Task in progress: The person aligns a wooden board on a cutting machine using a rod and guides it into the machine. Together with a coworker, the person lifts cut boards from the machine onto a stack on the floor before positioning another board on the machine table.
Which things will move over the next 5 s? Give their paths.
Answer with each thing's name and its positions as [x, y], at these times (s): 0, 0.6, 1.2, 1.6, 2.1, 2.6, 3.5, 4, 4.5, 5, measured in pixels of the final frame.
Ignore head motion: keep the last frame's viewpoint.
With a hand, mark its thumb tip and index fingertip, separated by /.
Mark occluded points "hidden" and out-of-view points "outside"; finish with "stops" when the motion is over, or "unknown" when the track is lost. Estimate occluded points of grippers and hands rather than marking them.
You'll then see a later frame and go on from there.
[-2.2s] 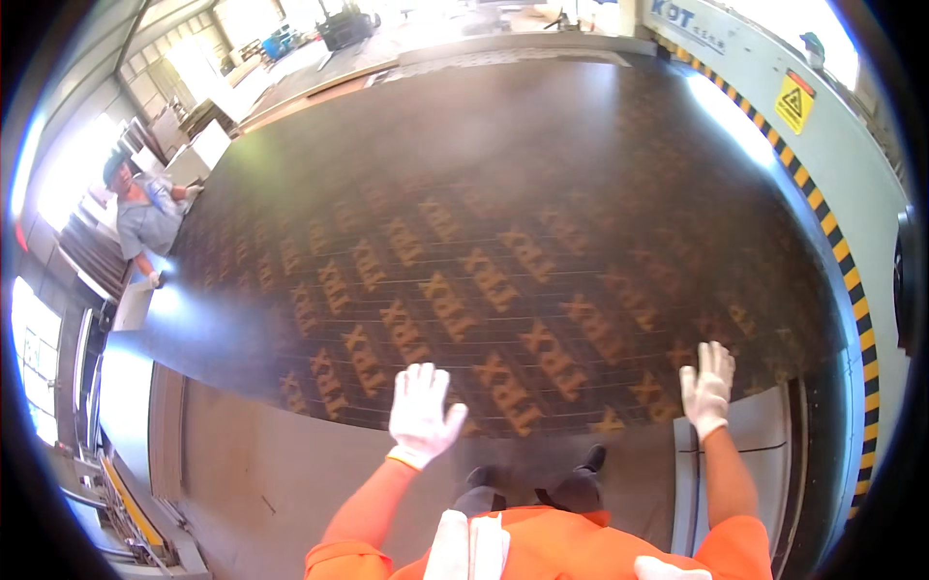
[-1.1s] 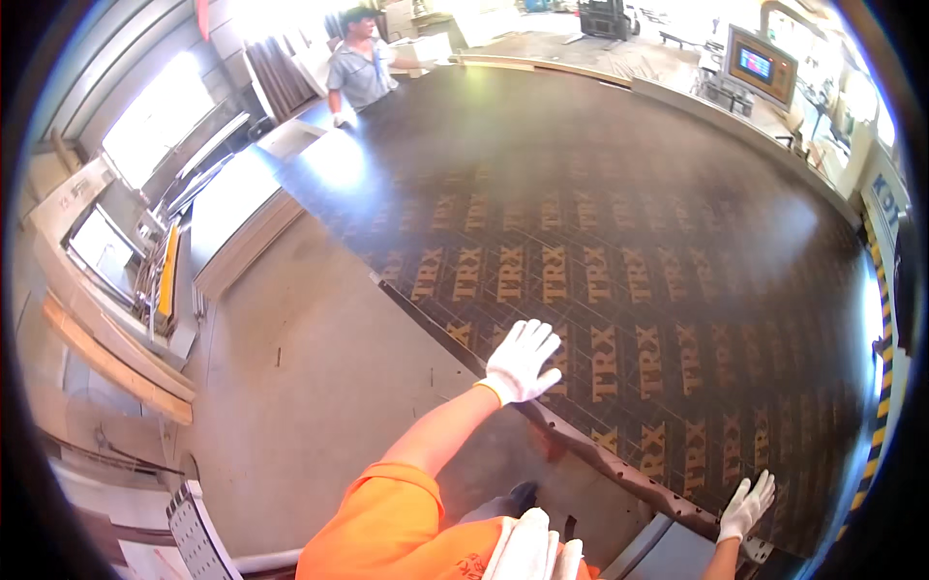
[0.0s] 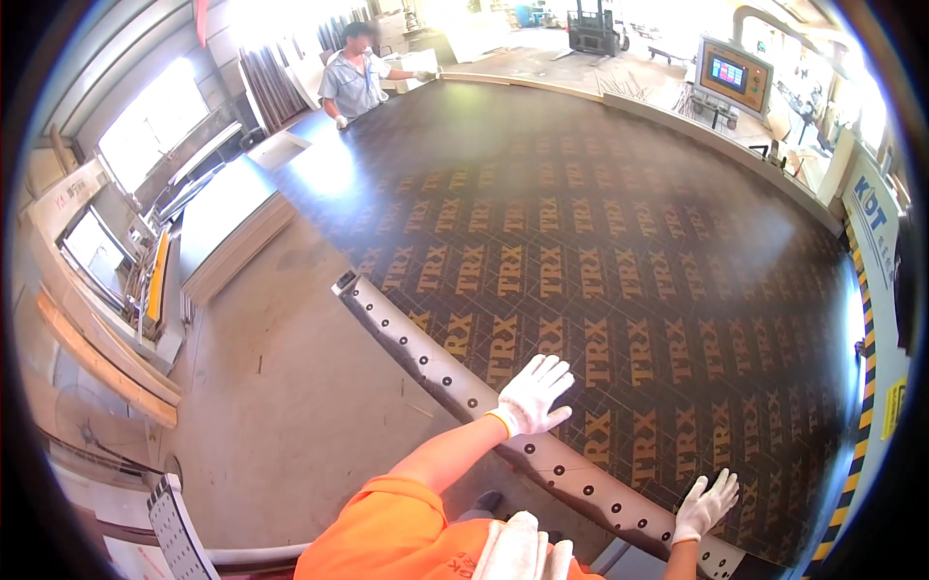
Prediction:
large dark plywood board with TRX print: [573, 239] [560, 237] [670, 286] [701, 313] [715, 312] [654, 265] [649, 243] [655, 245] stops
long thin white rod: hidden hidden hidden hidden hidden hidden [786, 217] [785, 213] [789, 216] [798, 237]
left hand: [568, 410]/[570, 374] [566, 409]/[568, 377] [599, 453]/[614, 411] [618, 483]/[645, 442] stops
right hand: [709, 480]/[730, 473] [702, 489]/[725, 474] [697, 490]/[720, 478] [785, 533]/[801, 521] unknown

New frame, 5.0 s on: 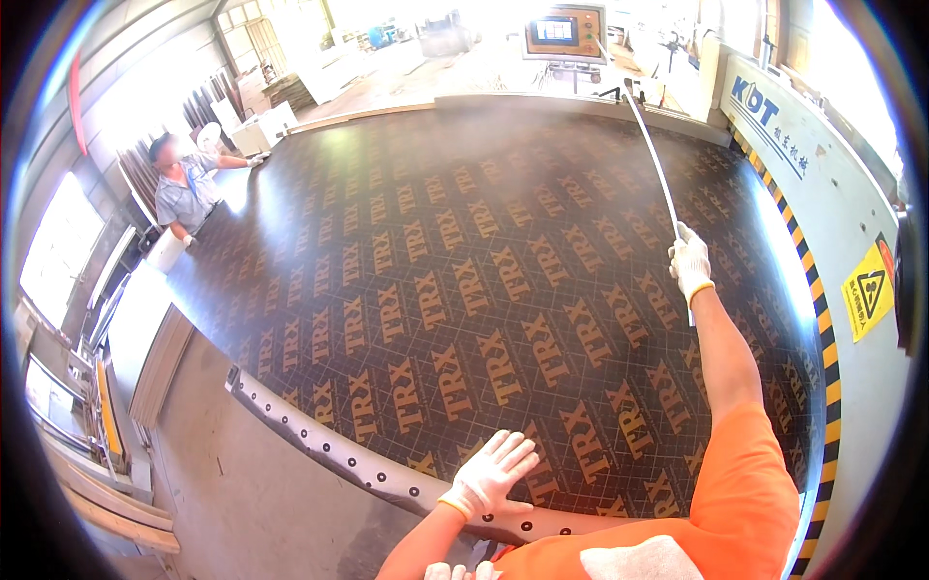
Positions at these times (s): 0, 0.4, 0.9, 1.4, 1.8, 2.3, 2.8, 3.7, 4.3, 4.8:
large dark plywood board with TRX print: [477, 255] [477, 256] [474, 259] [471, 262] [507, 280] [547, 293] [559, 292] [416, 286] [333, 287] [292, 269]
long thin white rod: [660, 171] [656, 170] [658, 157] [710, 167] [868, 186] hidden hidden hidden hidden hidden
right hand: [679, 240]/[679, 223] [674, 240]/[674, 223] [687, 233]/[683, 219] [740, 238]/[735, 220] [890, 269]/[891, 257] unknown

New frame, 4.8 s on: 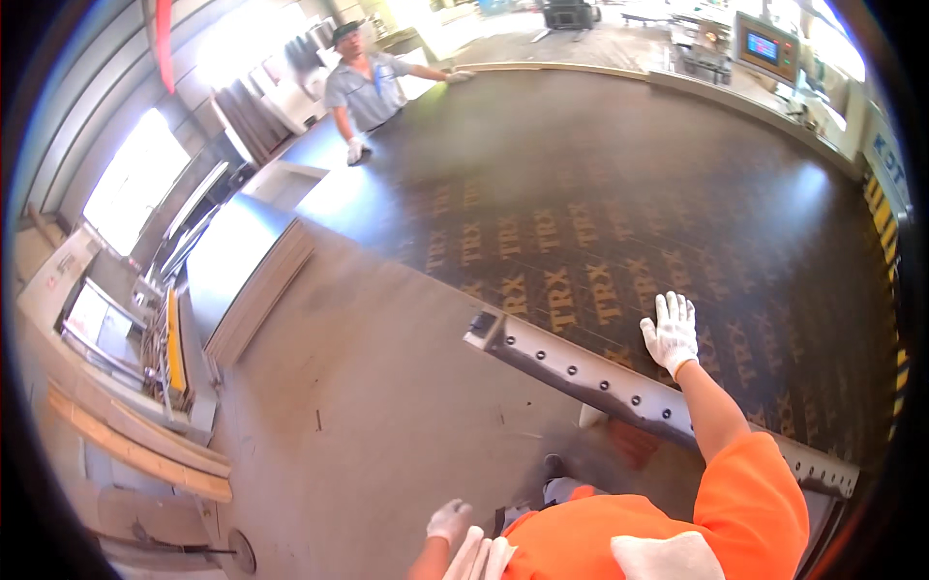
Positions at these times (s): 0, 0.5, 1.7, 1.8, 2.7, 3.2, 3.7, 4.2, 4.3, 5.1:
large dark plywood board with TRX print: [595, 203] [545, 188] [561, 192] [551, 187] [559, 184] [584, 191] [608, 196] [645, 234] [647, 242] [648, 261]
left hand: [470, 507]/[460, 502] [469, 447]/[469, 446] [443, 387]/[446, 387] [443, 379]/[445, 378] [444, 347]/[447, 350] [441, 274]/[457, 280] [452, 270]/[457, 277] [420, 276]/[426, 285] [422, 279]/[432, 289] [440, 281]/[447, 293]
right hand: [649, 323]/[664, 298] [633, 320]/[648, 297] [641, 333]/[668, 320] [638, 332]/[664, 320] [639, 329]/[666, 318] [637, 326]/[662, 316] [638, 338]/[659, 330] [694, 433]/[696, 446] [699, 439]/[692, 447] [684, 422]/[683, 426]

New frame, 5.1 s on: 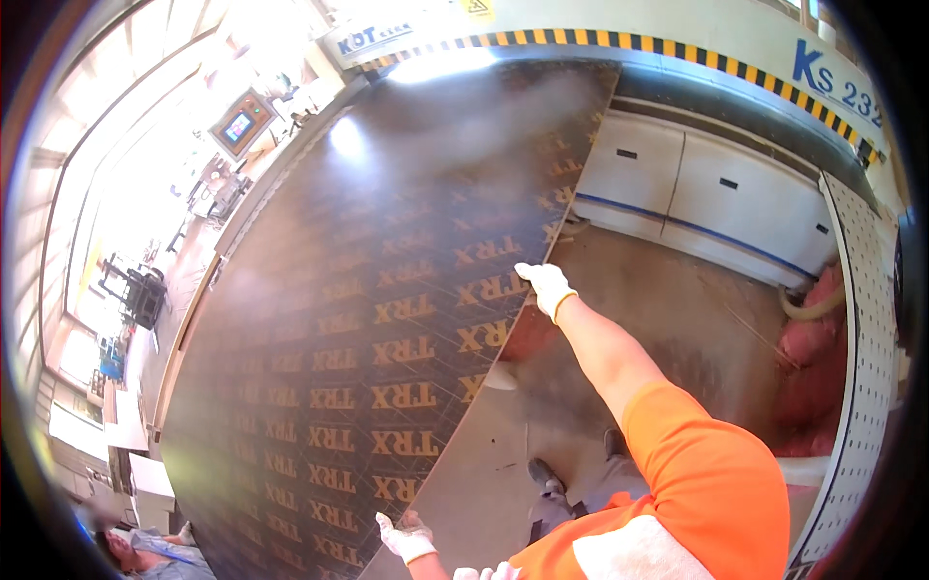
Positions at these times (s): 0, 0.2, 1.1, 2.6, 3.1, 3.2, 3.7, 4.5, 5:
large dark plywood board with TRX print: [370, 297] [375, 295] [428, 222] [534, 199] [539, 212] [547, 208] [670, 216] [665, 201] [691, 210]
left hand: [372, 512]/[387, 507] [369, 514]/[383, 510] [314, 454]/[330, 453] [341, 324]/[352, 324] [433, 363]/[443, 366] [429, 359]/[439, 363] [523, 372]/[534, 368] [581, 340]/[582, 341] [708, 419]/[700, 426]
right hand: [517, 267]/[522, 269] [517, 269]/[523, 274] [548, 302]/[555, 311] [571, 363]/[573, 365] [519, 405]/[513, 412] [539, 414]/[535, 418] [835, 342]/[847, 332] [859, 402]/[864, 403] [838, 439]/[828, 437]

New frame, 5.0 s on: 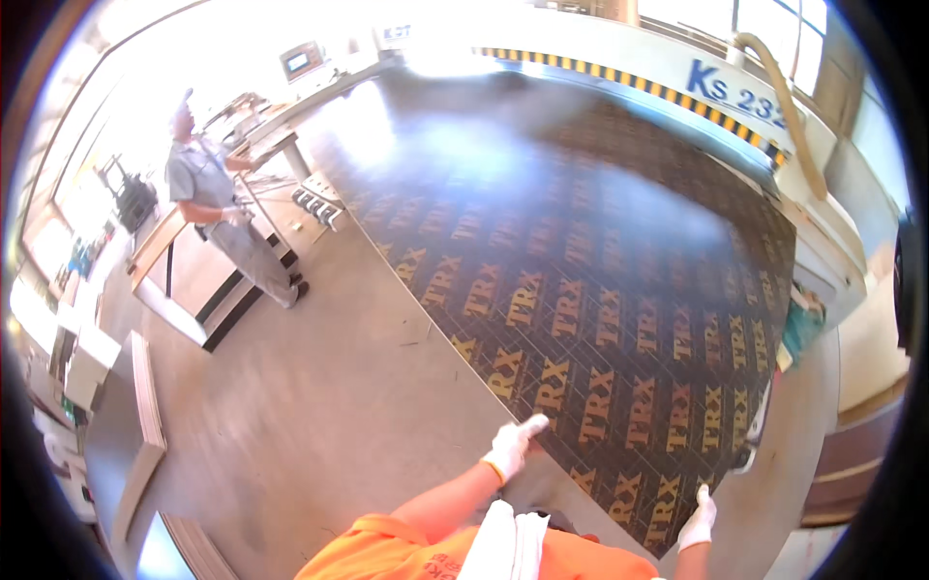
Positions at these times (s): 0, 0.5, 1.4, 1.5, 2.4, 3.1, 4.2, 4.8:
large dark plywood board with TRX print: [573, 232] [638, 338] [554, 406] [559, 401] [557, 342] [499, 321] [350, 164] [350, 164]
left hand: [546, 418]/[542, 426] [504, 566]/[504, 567] [255, 548]/[266, 548] [268, 551]/[280, 549] outside [429, 519]/[425, 515] [551, 369]/[535, 361] [520, 231]/[507, 222]
right hand: [706, 490]/[697, 486] outside [638, 549]/[630, 539] [656, 547]/[648, 538] [726, 519]/[714, 516] [660, 527]/[657, 526] [618, 386]/[614, 387] [609, 266]/[606, 266]

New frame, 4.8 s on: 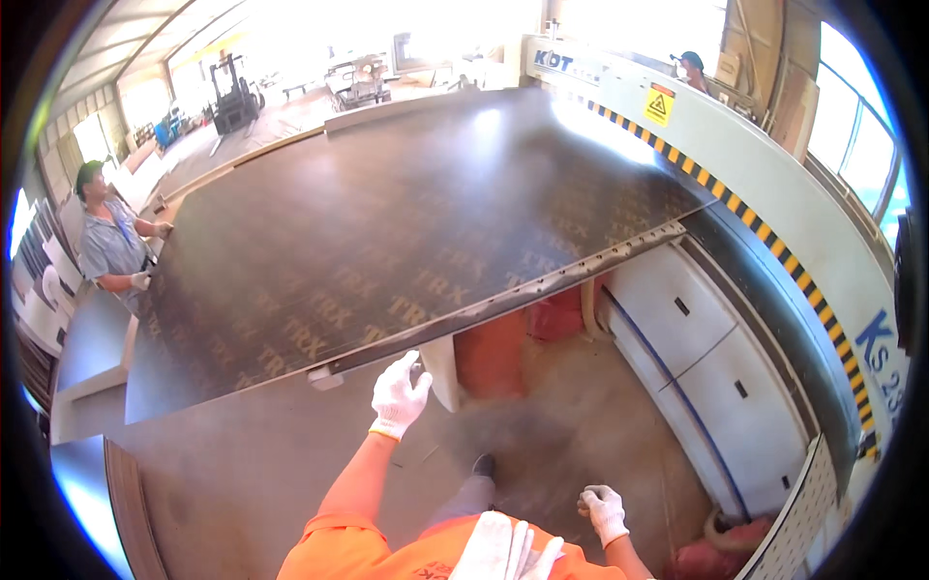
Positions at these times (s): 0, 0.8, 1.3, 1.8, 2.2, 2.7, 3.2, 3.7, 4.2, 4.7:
large dark plywood board with TRX print: [414, 217] [467, 175] [468, 179] [456, 182] [450, 179] [451, 180] [506, 166] [537, 163] [514, 158] [507, 163]
left hand: [426, 377]/[414, 355] [541, 261]/[514, 253] [513, 271]/[488, 261] [477, 288]/[451, 276] [467, 290]/[442, 278] [465, 290]/[440, 279] [587, 246]/[566, 234] [592, 243]/[574, 231] stops
right hand: [587, 492]/[586, 489] [646, 229]/[646, 221] [631, 227]/[629, 218] [616, 232]/[614, 224] [612, 233]/[610, 223] [611, 233]/[609, 223] [610, 232]/[607, 223] [642, 219]/[640, 210] unknown

